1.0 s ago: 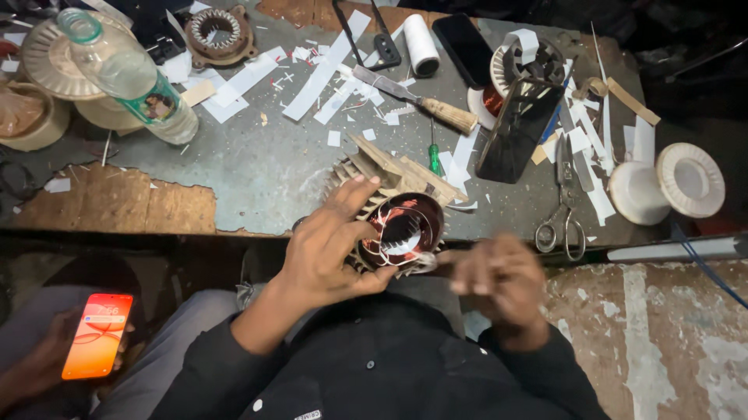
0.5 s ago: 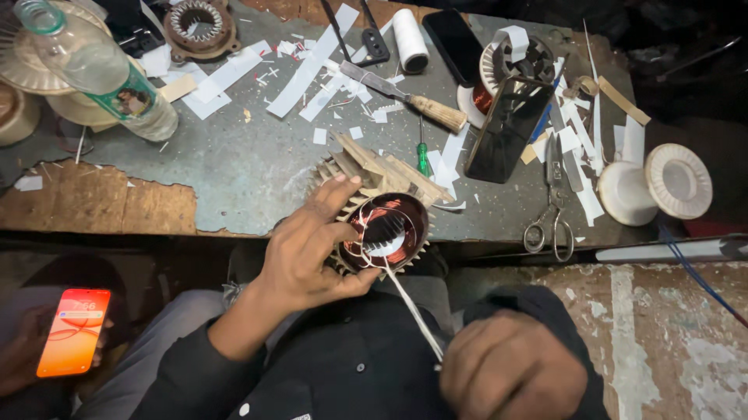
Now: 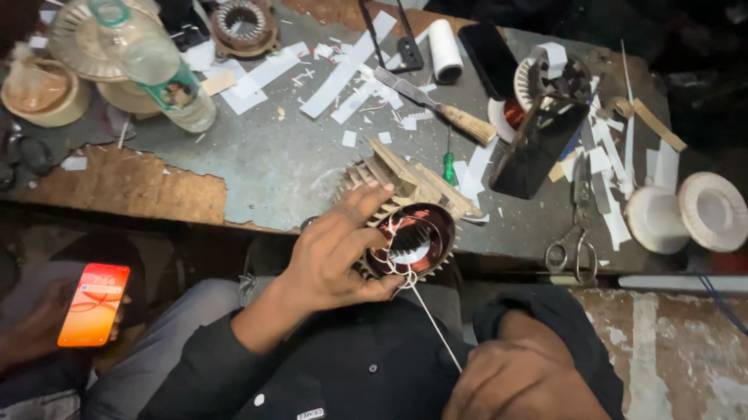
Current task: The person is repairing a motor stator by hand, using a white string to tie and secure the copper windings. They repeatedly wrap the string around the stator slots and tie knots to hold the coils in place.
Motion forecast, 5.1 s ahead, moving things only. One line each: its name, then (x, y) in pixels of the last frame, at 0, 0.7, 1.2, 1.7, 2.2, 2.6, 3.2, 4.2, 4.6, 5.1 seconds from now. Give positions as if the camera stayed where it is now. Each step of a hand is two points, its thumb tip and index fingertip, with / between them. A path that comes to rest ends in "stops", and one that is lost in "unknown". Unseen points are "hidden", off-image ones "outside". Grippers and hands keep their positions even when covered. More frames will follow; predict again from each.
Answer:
white string: (432, 321) (431, 326) (430, 328) (429, 331) (419, 325) (448, 310) (463, 327) (462, 312) (466, 308) (458, 302)
left hand: (398, 270)/(378, 236) (397, 272)/(374, 236) (396, 274)/(375, 238) (395, 275)/(373, 236) (392, 273)/(370, 240) (398, 271)/(375, 234) (406, 269)/(381, 235) (401, 275)/(395, 253) (417, 272)/(412, 251) (414, 267)/(405, 252)
right hand: (526, 418)/(495, 419) (500, 417)/(461, 415) outside outside outside/(461, 406) (482, 368)/(474, 364) (461, 309)/(460, 283) (480, 298)/(471, 318) (484, 295)/(473, 313) (488, 314)/(480, 329)

